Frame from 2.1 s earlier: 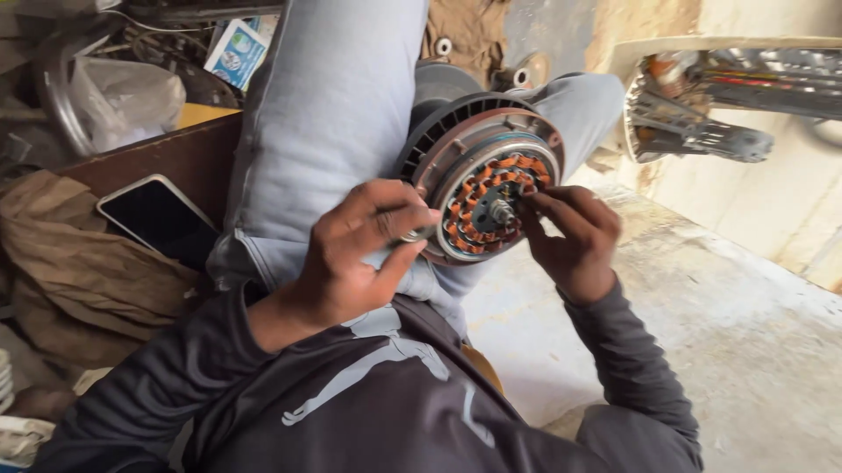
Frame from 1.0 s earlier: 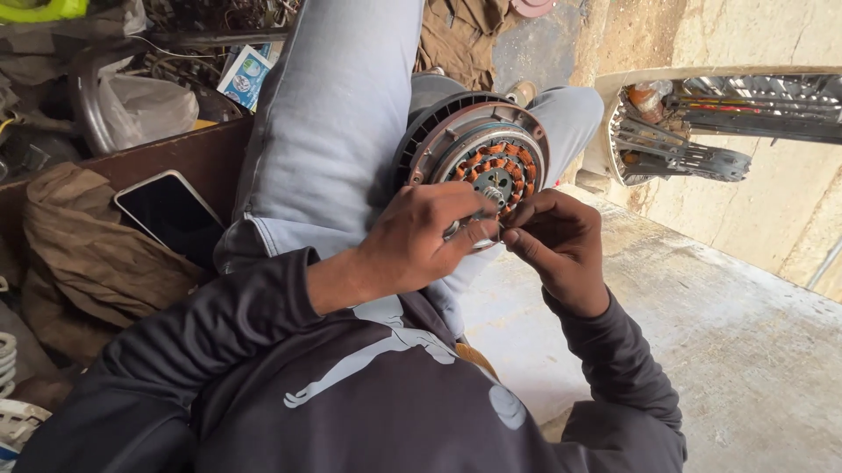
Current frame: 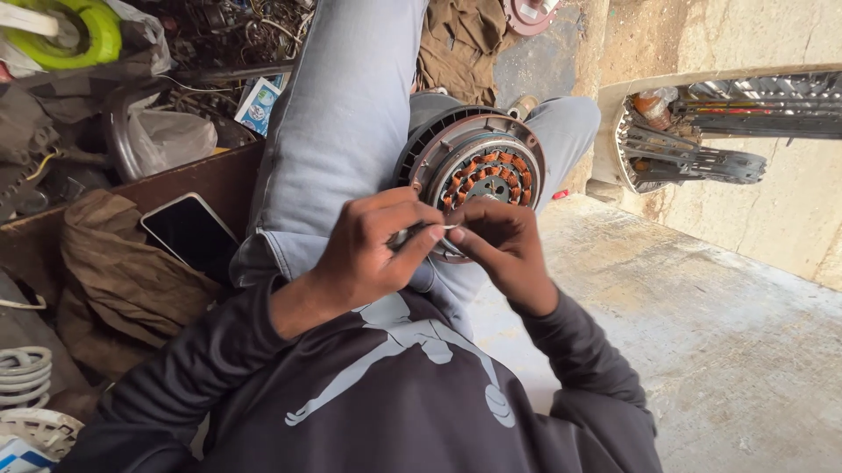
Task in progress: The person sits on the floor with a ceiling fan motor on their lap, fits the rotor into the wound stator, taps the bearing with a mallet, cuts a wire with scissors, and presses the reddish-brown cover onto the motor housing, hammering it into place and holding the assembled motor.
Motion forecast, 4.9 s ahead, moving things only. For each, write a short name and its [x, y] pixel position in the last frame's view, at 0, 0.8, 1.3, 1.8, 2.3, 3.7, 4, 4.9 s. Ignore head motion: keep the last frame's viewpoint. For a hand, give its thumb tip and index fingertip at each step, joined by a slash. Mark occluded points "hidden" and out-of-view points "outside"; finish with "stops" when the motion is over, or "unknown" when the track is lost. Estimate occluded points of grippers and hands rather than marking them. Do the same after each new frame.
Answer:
ceiling fan motor with copper windings: [474, 177] [474, 177] [474, 177] [461, 176] [461, 170] stops
small steel ball bearing: [400, 238] [328, 243] hidden hidden hidden hidden hidden hidden
short piece of white thread: [450, 227] [390, 233] [455, 221] [503, 200] [501, 186] stops
left hand: [440, 229]/[434, 225] [376, 230]/[368, 228] [436, 220]/[431, 209] [479, 191]/[491, 187] [491, 191]/[492, 183] [490, 185]/[490, 180] [491, 180]/[488, 176] [493, 185]/[499, 173]
right hand: [456, 235]/[451, 216] [413, 232]/[410, 242] [467, 227]/[480, 221] [504, 213]/[521, 207] [489, 212]/[514, 177] [495, 212]/[514, 190] stops

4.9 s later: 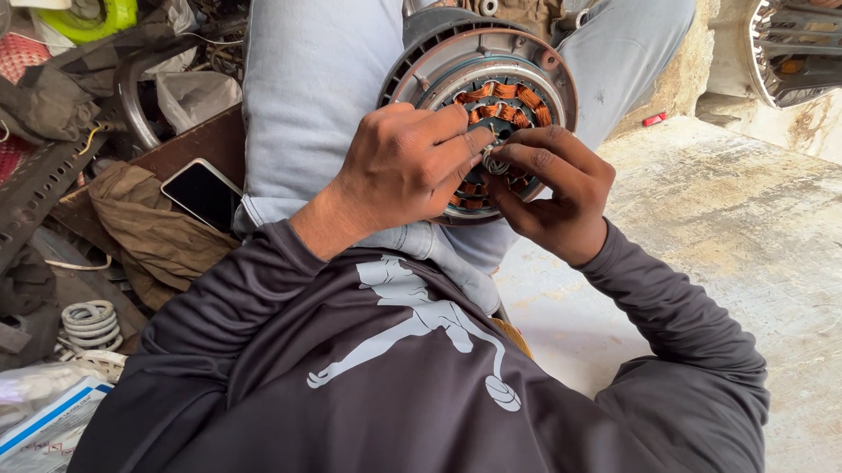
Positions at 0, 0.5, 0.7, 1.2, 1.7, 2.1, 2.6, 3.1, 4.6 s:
left hand: [479, 150]/[483, 135] [487, 162]/[486, 148] [496, 163]/[488, 149] [500, 156]/[487, 148] [488, 157]/[488, 146] [485, 175]/[492, 145] [493, 185]/[498, 150] [493, 173]/[493, 158] [456, 198]/[491, 124]
right hand: [492, 176]/[502, 148] [493, 175]/[508, 143] [494, 176]/[508, 143] [501, 171]/[505, 153] [499, 174]/[505, 157] [500, 176]/[504, 151] [502, 181]/[506, 157] [499, 175]/[512, 172] [456, 236]/[468, 187]

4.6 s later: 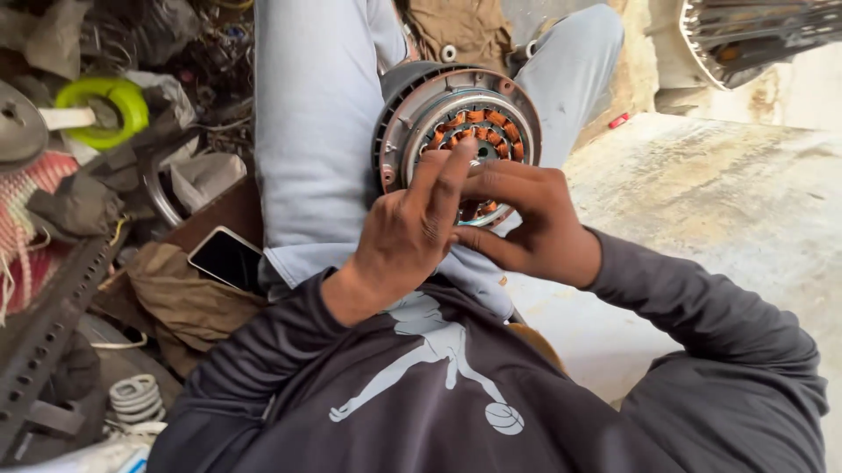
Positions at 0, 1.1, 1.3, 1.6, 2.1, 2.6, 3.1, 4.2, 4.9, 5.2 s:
ceiling fan motor with copper windings: [458, 142] [442, 149] [447, 149] [449, 156] [459, 97] [493, 117] [454, 158] [434, 162] stops
small steel ball bearing: hidden [460, 178] [463, 181] [462, 181] [457, 145] [501, 156] [478, 184] [460, 187] stops
metal-headed hammer: hidden hidden hidden hidden hidden hidden [783, 87] [543, 199] [579, 201] [583, 197]
left hand: [449, 209]/[461, 139] [449, 199]/[453, 145] [453, 201]/[457, 145] [468, 207]/[461, 137] [448, 168]/[446, 94] [492, 179]/[484, 114] [482, 200]/[466, 129] [483, 197]/[455, 138] [475, 192]/[447, 140] [473, 191]/[448, 140]
right hand: [454, 238]/[455, 194] [463, 201]/[473, 164] [466, 201]/[476, 163] [568, 115]/[581, 87] [507, 158]/[517, 161] [605, 122]/[583, 134] [742, 143]/[732, 127] [585, 232]/[601, 251] [580, 230]/[587, 238] [584, 225]/[589, 234]

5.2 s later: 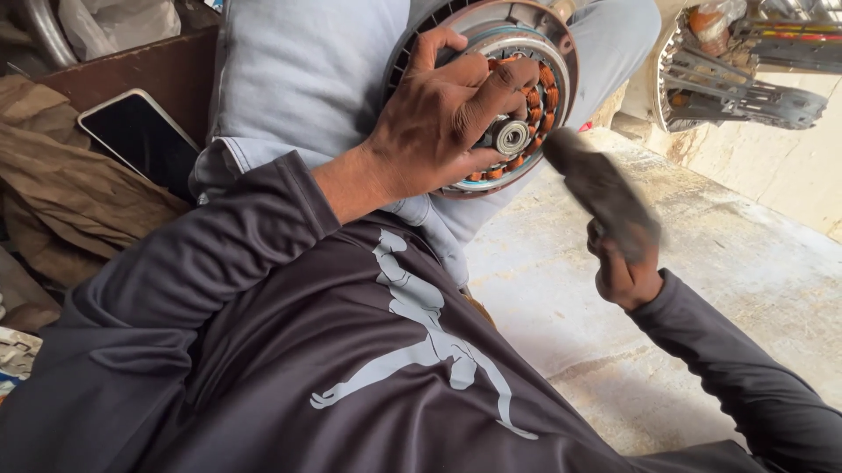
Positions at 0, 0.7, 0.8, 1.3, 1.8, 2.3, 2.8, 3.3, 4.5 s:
metal-headed hammer: [605, 197] [569, 176] [609, 203] [605, 177] [551, 186] [594, 198] [604, 204] [588, 187] [548, 187]
left hand: [509, 150]/[534, 73] [508, 150]/[528, 74] [506, 151]/[532, 75] [506, 148]/[537, 77] [512, 147]/[529, 81] [501, 146]/[526, 81] [503, 144]/[517, 78] [503, 152]/[523, 81] [509, 149]/[519, 90]
right hand: [602, 227]/[590, 236] [590, 230]/[583, 241] [593, 229]/[581, 238] [604, 228]/[593, 244] [588, 230]/[577, 234] [598, 227]/[584, 229] [594, 236]/[579, 236] [599, 236]/[584, 227] [583, 235]/[584, 252]

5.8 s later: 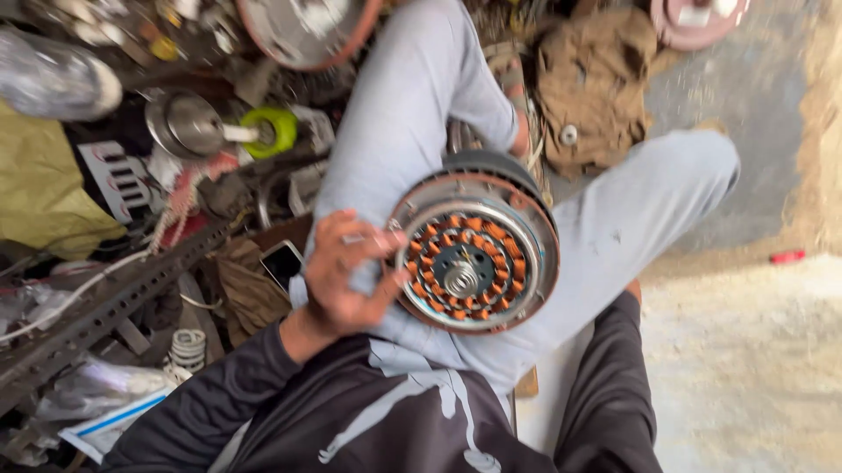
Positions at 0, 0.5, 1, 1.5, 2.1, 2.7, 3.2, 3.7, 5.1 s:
round reddish-brown motor cover: [308, 24] [308, 24] [289, 65] [284, 290] [377, 52] [376, 38] [374, 44] [396, 57] [396, 57]
spool of white thread: hidden [207, 36] [207, 36] [207, 36] [207, 36] [200, 28] [173, 18] [208, 104] [199, 48]
left hand: [409, 275]/[394, 245] [303, 130]/[285, 99] [273, 140]/[272, 129] [221, 307]/[217, 302] [295, 105]/[300, 99] [205, 45]/[185, 22] [177, 40]/[144, 3] [185, 117]/[203, 92] [172, 66]/[171, 38]
right hand: [614, 284]/[629, 284] [693, 287]/[713, 292] [647, 228]/[676, 224] [252, 257]/[292, 172] [430, 57]/[440, 18] [375, 39]/outside [375, 41]/outside [204, 130]/[200, 74] [223, 95]/[235, 95]

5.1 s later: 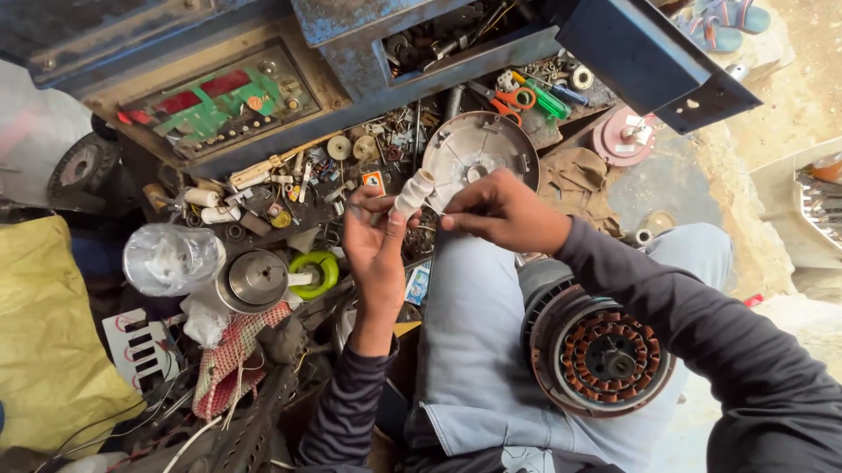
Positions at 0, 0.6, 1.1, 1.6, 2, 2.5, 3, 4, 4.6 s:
spool of white thread: [413, 194] [407, 215] [394, 207] [361, 219] [368, 212] [342, 207] [334, 296] [387, 396] [343, 181]
orange-handled scissors: [508, 100] [508, 100] [508, 100] [505, 104] [517, 96] [495, 316] [403, 341] [475, 389] [542, 125]
left hand: [397, 213]/[383, 191] [381, 220]/[389, 210] [375, 216]/[375, 201] [332, 208]/[349, 209] [358, 210]/[357, 210] [327, 210]/[354, 196] [358, 312]/[351, 293] [435, 381]/[416, 385] [346, 185]/[329, 165]
right hand: [448, 228]/[447, 226] [466, 189]/[468, 168] [468, 190]/[473, 204] [511, 115]/[511, 102] [519, 112]/[524, 88] [499, 334]/[470, 309] [422, 371]/[394, 348] [507, 395]/[472, 418] [535, 143]/[550, 120]

